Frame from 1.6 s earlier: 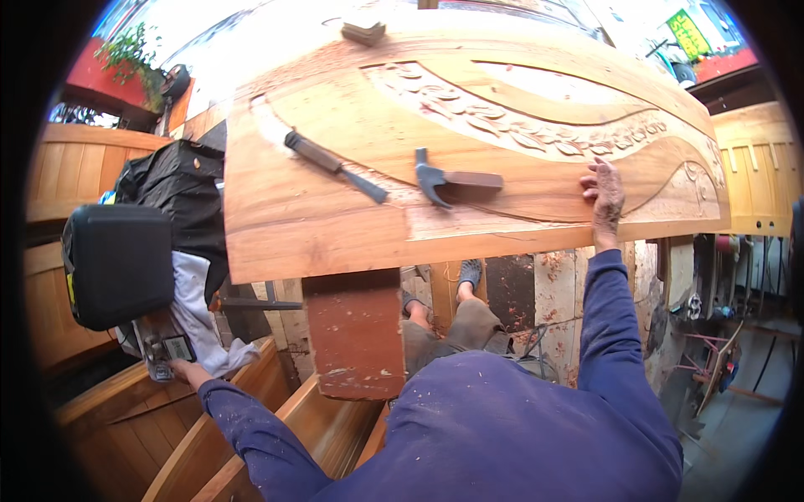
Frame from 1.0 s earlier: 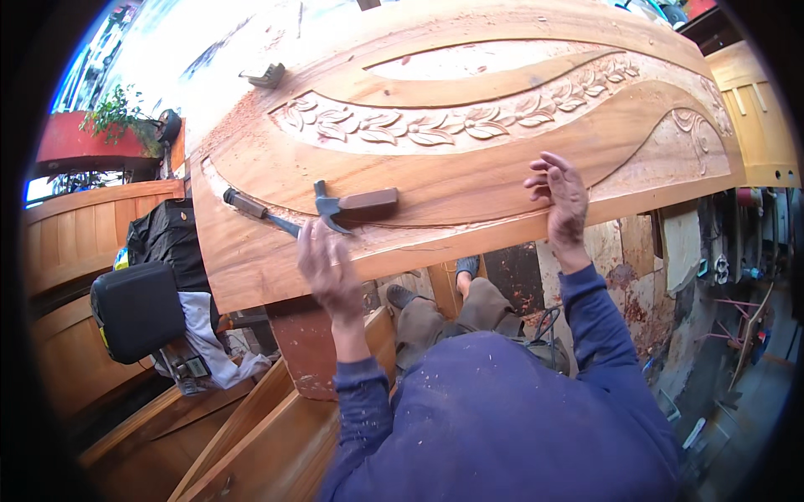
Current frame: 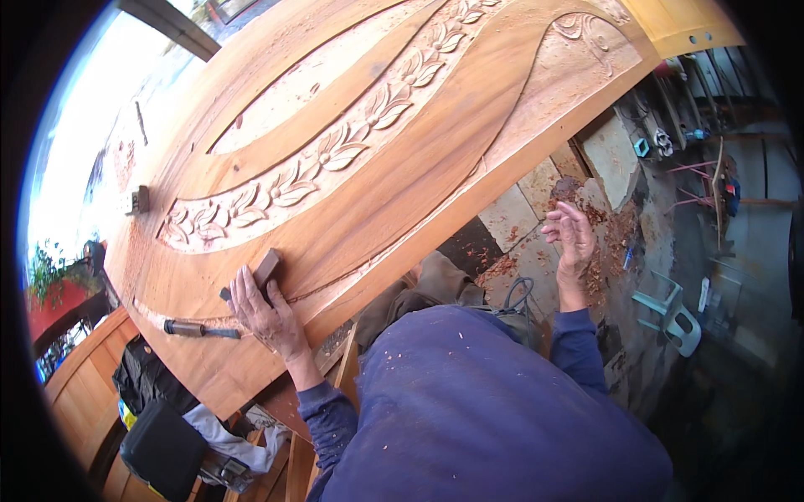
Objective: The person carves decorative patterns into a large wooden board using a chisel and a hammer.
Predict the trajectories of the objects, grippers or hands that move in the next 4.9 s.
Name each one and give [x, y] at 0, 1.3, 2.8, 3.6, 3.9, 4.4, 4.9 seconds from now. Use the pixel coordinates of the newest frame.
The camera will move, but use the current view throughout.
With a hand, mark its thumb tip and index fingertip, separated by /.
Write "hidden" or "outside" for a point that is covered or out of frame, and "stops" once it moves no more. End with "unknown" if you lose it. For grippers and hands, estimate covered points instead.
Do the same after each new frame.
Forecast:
claw hammer with short wooden handle: [260, 274] [413, 234] [602, 232] [700, 230] [403, 204] [683, 209] [527, 192]
wood chisel: [200, 330] [203, 332] [310, 270] [320, 237] [310, 255] [332, 220] [324, 248]
left hand: [269, 283]/[244, 270] [188, 329]/[174, 335] [265, 262]/[267, 222] [329, 204]/[337, 220] [310, 230]/[317, 234] [348, 183]/[350, 204] [315, 213]/[324, 230]
right hand: [566, 219]/[560, 204] [425, 248]/[415, 216] [588, 255]/[599, 219] [613, 215]/[617, 164] [454, 191]/[386, 191] [584, 172]/[670, 96] [521, 193]/[532, 140]

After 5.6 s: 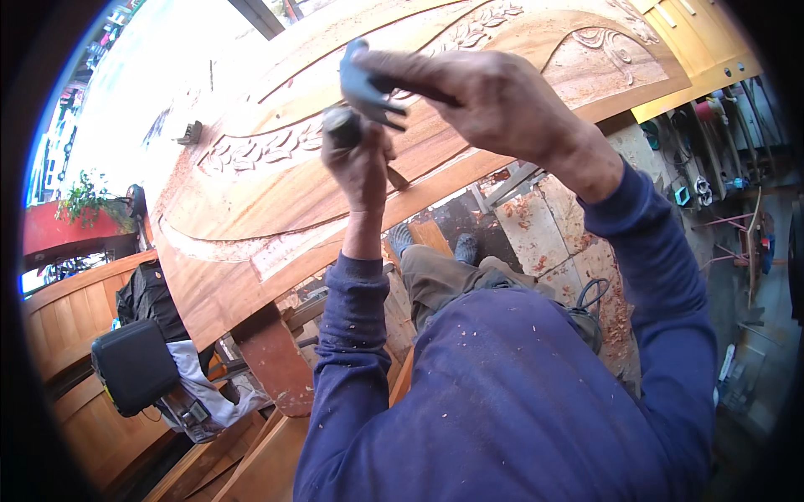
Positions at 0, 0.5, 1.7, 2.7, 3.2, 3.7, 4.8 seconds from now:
claw hammer with short wooden handle: [381, 85] [585, 40] [416, 85] [476, 49] [643, 41] [510, 49] [576, 53]
wood chisel: [352, 138] [360, 127] [399, 127] [389, 127] [407, 102] [393, 111] [419, 94]
left hand: [360, 115]/[358, 114] [380, 93]/[379, 112] [417, 90]/[409, 105] [408, 98]/[404, 109] [430, 74]/[424, 91] [405, 81]/[405, 95] [437, 64]/[434, 83]
right hand: [430, 85]/[378, 55] [531, 61]/outside [474, 78]/[420, 54] [514, 69]/[476, 18] [573, 47]/outside [529, 75]/[514, 15] [579, 85]/[573, 0]

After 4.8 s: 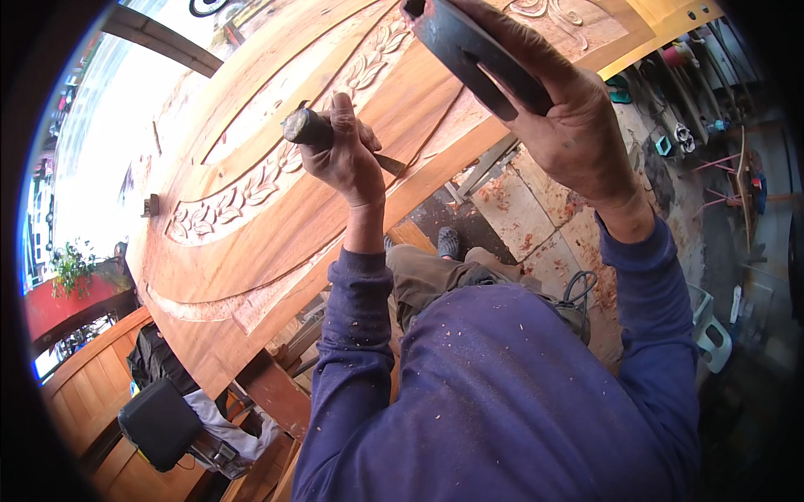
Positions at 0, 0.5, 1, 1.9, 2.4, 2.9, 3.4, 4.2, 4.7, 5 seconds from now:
claw hammer with short wooden handle: [477, 56] [589, 18] [348, 97] [406, 58] outside [473, 34] [493, 66] [504, 67] [490, 67] [486, 63]
wood chisel: [329, 138] [337, 127] [394, 163] [346, 134] [353, 105] [282, 219] [322, 310] [328, 292] [321, 290] [319, 285]
left hand: [340, 99]/[343, 120] [356, 94]/[355, 114] [358, 95]/[361, 109] [362, 98]/[360, 105] [369, 75]/[367, 92] [286, 177]/[293, 189] [339, 308]/[293, 303] [340, 293]/[298, 299] [333, 288]/[292, 297] [332, 284]/[293, 296]
right hand: [498, 91]/outside [518, 29]/outside [409, 75]/[332, 65] [447, 62]/[391, 22] unknown

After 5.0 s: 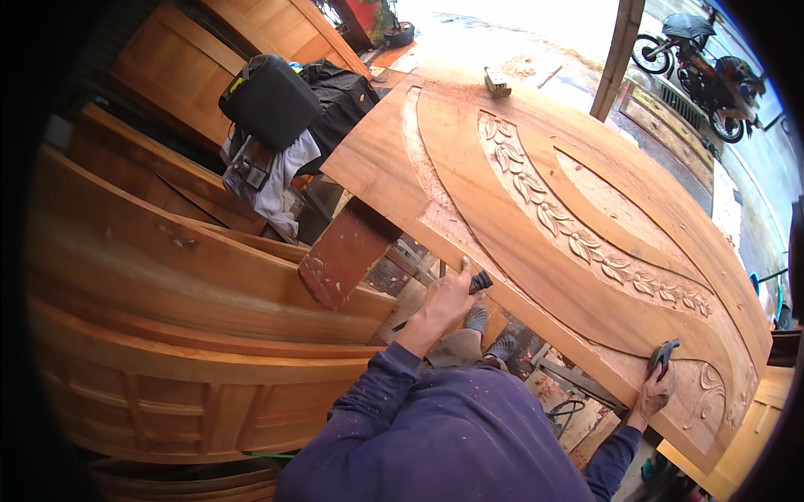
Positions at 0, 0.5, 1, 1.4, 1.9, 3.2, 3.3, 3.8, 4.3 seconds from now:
claw hammer with short wooden handle: [661, 360] [635, 293] [594, 273] [594, 271] [588, 270] [557, 243] [557, 244] [519, 201] [504, 195]
wood chisel: [479, 282] [476, 281] [368, 282] [382, 231] [389, 229] [341, 162] [332, 143] [370, 83] [389, 55]
left hand: [483, 295]/[462, 258] [479, 297]/[464, 258] [384, 288]/[371, 255] [392, 242]/[382, 209] [398, 238]/[384, 212] [353, 160]/[354, 158] [333, 132]/[339, 128] [374, 67]/[370, 67] [399, 39]/[393, 46]
right hand: [662, 367]/[670, 362] [624, 298]/[632, 287] [584, 274]/[594, 264] [587, 274]/[592, 269] [577, 276]/[582, 266] [559, 252]/[570, 242] [559, 253]/[569, 245] [512, 206]/[525, 204] [490, 199]/[523, 182]

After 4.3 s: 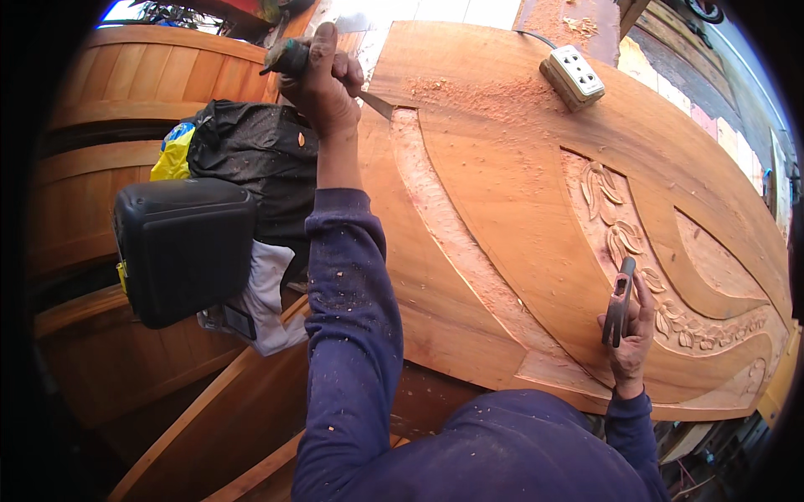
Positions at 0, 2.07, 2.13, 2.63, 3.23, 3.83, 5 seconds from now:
claw hammer with short wooden handle: [619, 304] outside outside [429, 9] [555, 143] hidden [332, 29]
wood chisel: [324, 75] [361, 46] [357, 44] [353, 44] [359, 43] [333, 63] [334, 75]
left hand: [329, 29]/[321, 50] [389, 14]/[383, 32] [389, 18]/[381, 36] [381, 20]/[381, 38] [392, 11]/[377, 33] [371, 34]/[366, 49] [369, 48]/[360, 61]
right hand: [603, 315]/[640, 273] outside outside [454, 43]/outside [522, 181]/[522, 124] unknown

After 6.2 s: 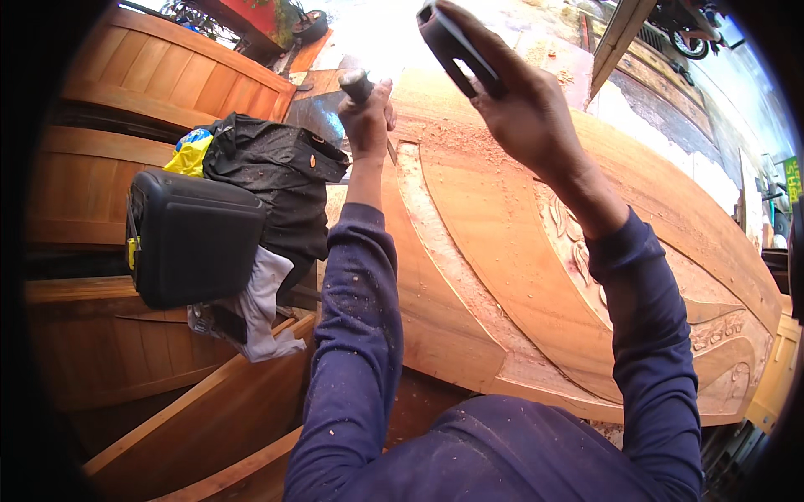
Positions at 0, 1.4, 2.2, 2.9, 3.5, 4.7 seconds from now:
claw hammer with short wooden handle: [459, 50] [374, 107] [673, 26] [521, 51] [417, 88] [463, 76]
wood chisel: [363, 98] [367, 131] [354, 130] [352, 134] [357, 130] [351, 153]
left hand: [386, 83]/[382, 96] [385, 107]/[381, 123] [381, 110]/[380, 132] [376, 113]/[376, 136] [380, 113]/[380, 130] [372, 128]/[376, 151]
right hand: [471, 68]/outside [427, 77]/[383, 32] [484, 11]/outside [480, 69]/outside [451, 116]/[403, 59] [465, 108]/[457, 8]

